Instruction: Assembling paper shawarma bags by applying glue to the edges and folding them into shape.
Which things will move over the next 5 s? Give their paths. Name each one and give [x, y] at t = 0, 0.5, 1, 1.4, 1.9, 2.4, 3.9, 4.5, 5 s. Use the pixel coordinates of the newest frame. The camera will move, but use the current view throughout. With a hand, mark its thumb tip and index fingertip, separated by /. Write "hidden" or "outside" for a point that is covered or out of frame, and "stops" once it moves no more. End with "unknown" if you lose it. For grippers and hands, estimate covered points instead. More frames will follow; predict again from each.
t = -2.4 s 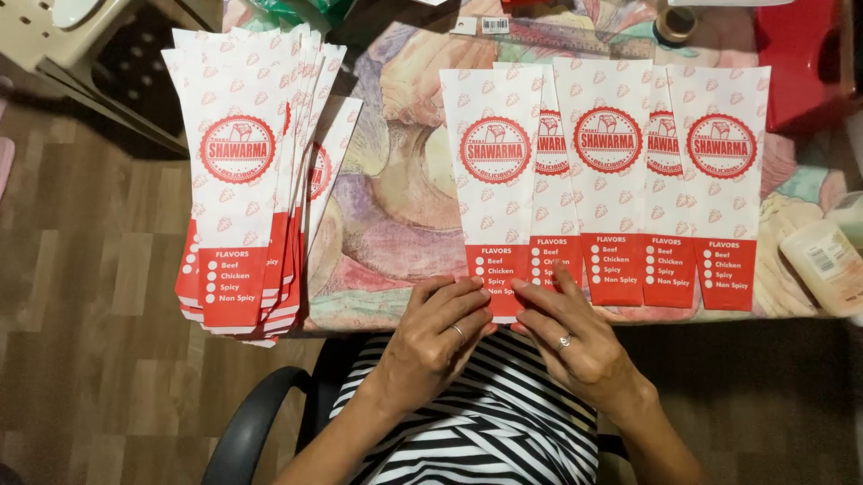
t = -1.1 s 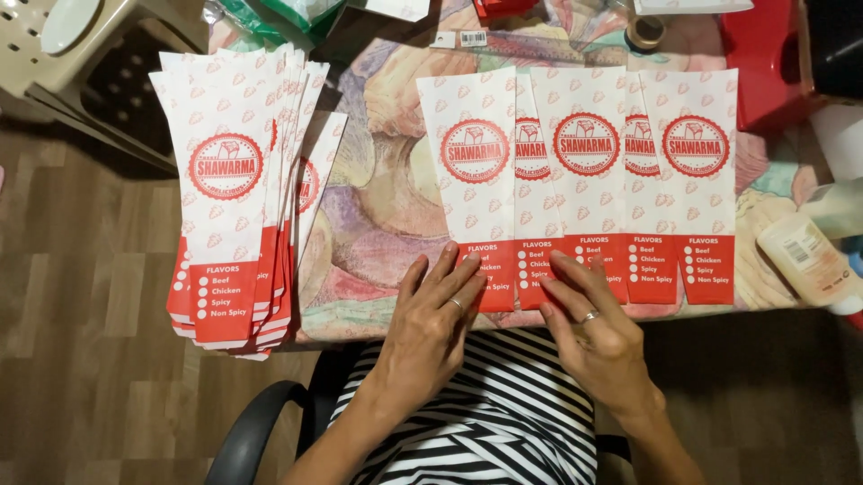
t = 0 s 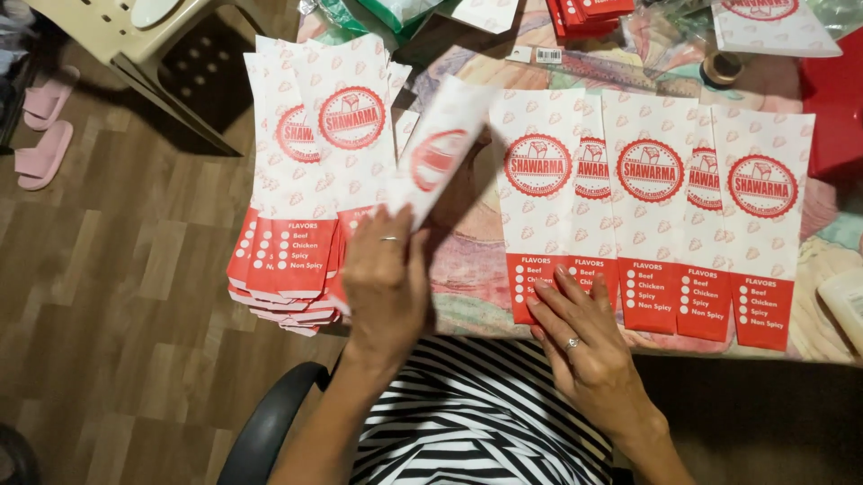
red and white shawarma paper bag: [421, 191] [490, 206] [493, 204] [491, 199] [491, 201] [489, 203] [493, 210] stops
red and white shawarma paper bag: [357, 151] [357, 151] [357, 151] [357, 151] [357, 151] [357, 151] [360, 162] [437, 193] [442, 196]
left hand: [420, 233]/[408, 207] [447, 287]/[498, 237] [490, 264]/[495, 221] [509, 263]/[501, 226] [479, 331]/[482, 309] [481, 334]/[485, 310] [418, 265]/[408, 228] [438, 310]/[444, 273] [395, 310]/[431, 262]
right hand: [537, 331]/[529, 303] [538, 331]/[531, 302] [537, 330]/[530, 303] [537, 331]/[535, 300] [488, 342]/[486, 313] [498, 338]/[494, 311] [506, 319]/[492, 301] [506, 324]/[488, 303] [515, 326]/[486, 306]

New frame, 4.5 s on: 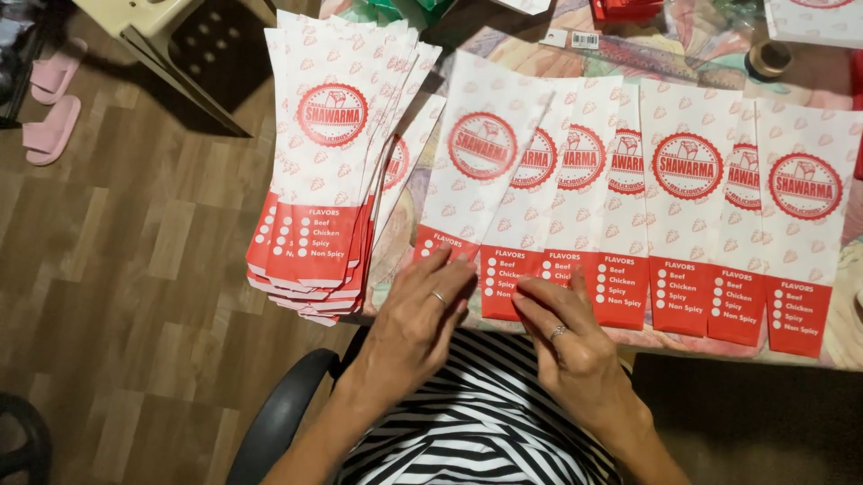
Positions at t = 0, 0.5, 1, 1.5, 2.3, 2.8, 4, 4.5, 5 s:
red and white shawarma paper bag: [469, 182] [471, 185] [455, 186] [453, 187] [455, 191] [455, 195] [469, 195] stops
red and white shawarma paper bag: [328, 155] [328, 155] [328, 155] [328, 155] [328, 155] [328, 155] [381, 166] [401, 174] [399, 177]
left hand: [461, 303]/[470, 266] [415, 301]/[455, 253] [460, 291]/[459, 254] [441, 323]/[445, 296] [436, 300]/[439, 292] [411, 300]/[423, 281] [402, 251]/[386, 226] [406, 277]/[401, 233] [376, 311]/[374, 289]
right hand: [531, 320]/[515, 298] [541, 322]/[512, 301] [529, 323]/[510, 300] [457, 323]/[456, 299] [462, 308]/[461, 299] [464, 310]/[458, 288] [466, 314]/[457, 290] [445, 312]/[437, 293] [393, 320]/[393, 297]

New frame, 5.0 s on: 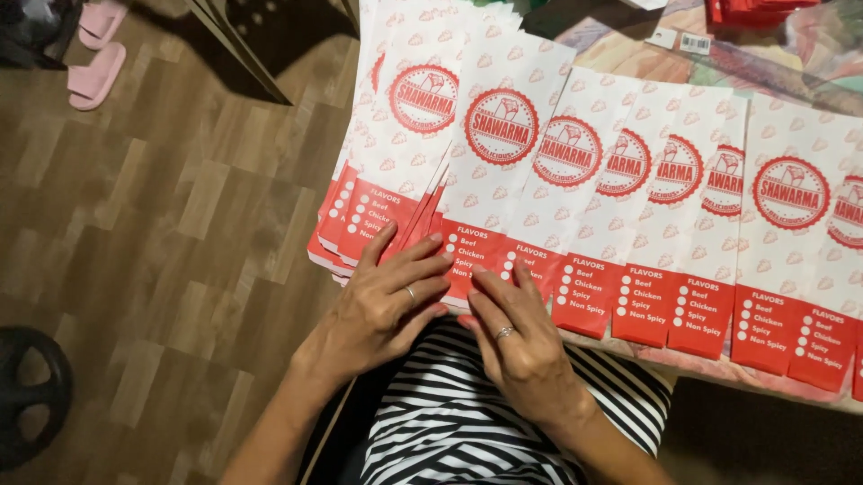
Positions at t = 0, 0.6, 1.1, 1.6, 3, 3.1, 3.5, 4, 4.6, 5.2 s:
left hand: [446, 305]/[448, 283] [446, 302]/[443, 290] [453, 285]/[448, 272] [437, 289]/[456, 268] outside [857, 384]/outside [837, 399]/outside [827, 401]/outside [861, 401]/outside [848, 383]/outside
right hand: [463, 317]/[469, 294] [465, 303]/[469, 300] [468, 293]/[469, 288] [481, 302]/[472, 279] outside outside outside outside outside outside

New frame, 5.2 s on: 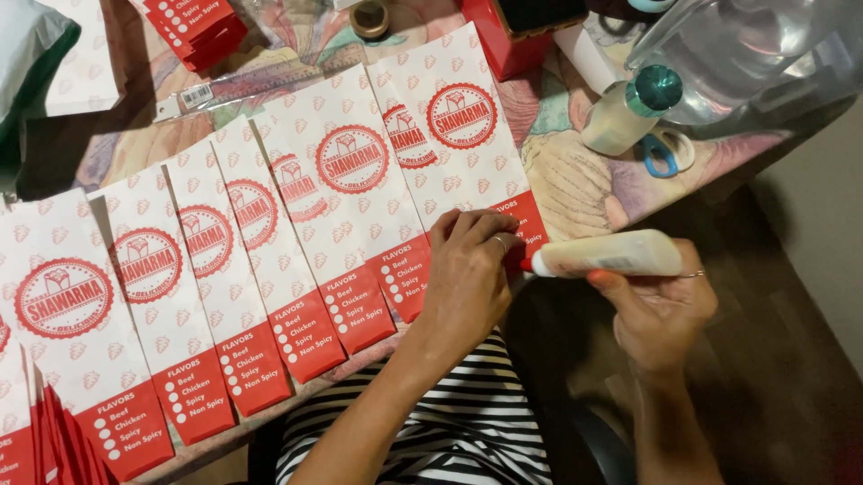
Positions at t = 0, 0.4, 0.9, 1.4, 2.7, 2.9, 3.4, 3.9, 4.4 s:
glue bottle with red nozzle: [607, 256] [601, 258] [647, 254] [556, 272] [616, 265] [579, 272] [489, 294] [542, 279] [487, 297]
left hand: [520, 263]/[519, 242] [495, 257]/[518, 237] [483, 283]/[463, 266] [476, 308]/[463, 277] [448, 293]/[459, 261] [409, 292]/[413, 297] [430, 334]/[417, 300] [423, 310]/[411, 293] [402, 306]/[411, 289]
right hand: [597, 269]/[639, 251] [591, 274]/[630, 250] [642, 267]/[689, 249] [548, 287]/[583, 266] [609, 281]/[653, 256] [569, 290]/[611, 245] [484, 312]/[510, 283] [533, 297]/[572, 268] [479, 314]/[512, 282]

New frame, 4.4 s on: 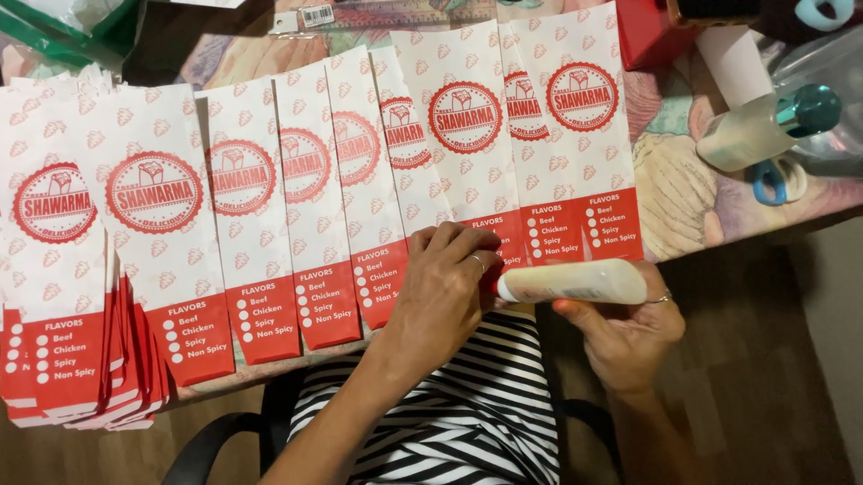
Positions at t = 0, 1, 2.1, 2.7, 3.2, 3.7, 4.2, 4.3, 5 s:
glue bottle with red nozzle: [572, 283] [539, 285] [556, 283] [507, 290] [489, 295] [482, 300] [519, 294] [510, 296] [382, 319]
left hand: [482, 275]/[496, 260] [459, 313]/[437, 284] [431, 294]/[437, 278] [383, 318]/[377, 304] [389, 327]/[374, 302] [369, 300]/[376, 297] [361, 314]/[365, 304] [331, 313]/[330, 295] [317, 355]/[309, 312]
right hand: [560, 298]/[601, 273] [526, 302]/[566, 268] [544, 296]/[590, 268] [497, 307]/[539, 274] [475, 308]/[513, 278] [468, 314]/[510, 288] [508, 310]/[562, 246] [498, 312]/[551, 247] [369, 343]/[399, 302]

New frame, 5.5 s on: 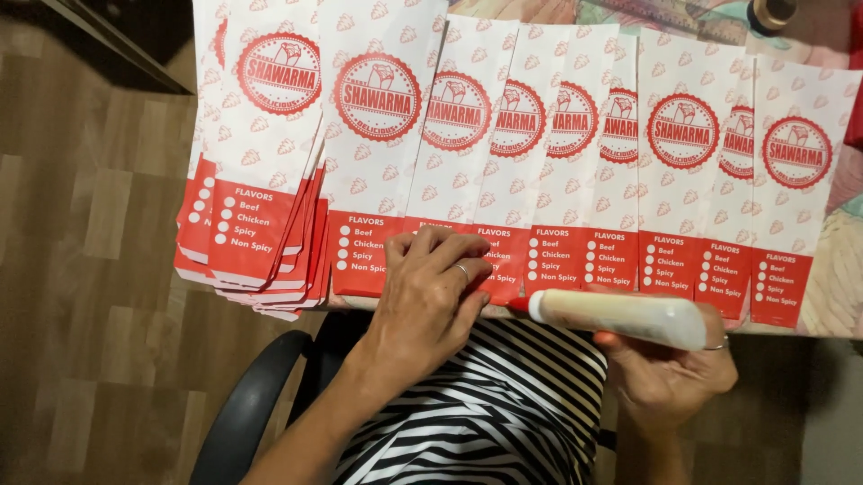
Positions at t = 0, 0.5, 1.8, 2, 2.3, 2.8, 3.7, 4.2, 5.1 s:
glue bottle with red nozzle: [616, 315] [598, 312] [571, 300] [538, 299] [512, 292] [542, 290] [495, 280] [428, 278] [823, 319]
left hand: [489, 290]/[489, 269] [473, 273]/[487, 261] [426, 285]/[423, 267] [415, 279]/[423, 267] [401, 285]/[426, 262] [343, 265]/[345, 268] [351, 289]/[346, 265] [321, 281]/[343, 267] [403, 290]/[412, 259]
right hand: [603, 329]/[652, 312] [585, 322]/[634, 307] [561, 315]/[611, 298] [525, 315]/[575, 291] [497, 309]/[549, 283] [529, 305]/[576, 284] [483, 299]/[532, 269] [415, 300]/[461, 269] [838, 326]/[852, 325]

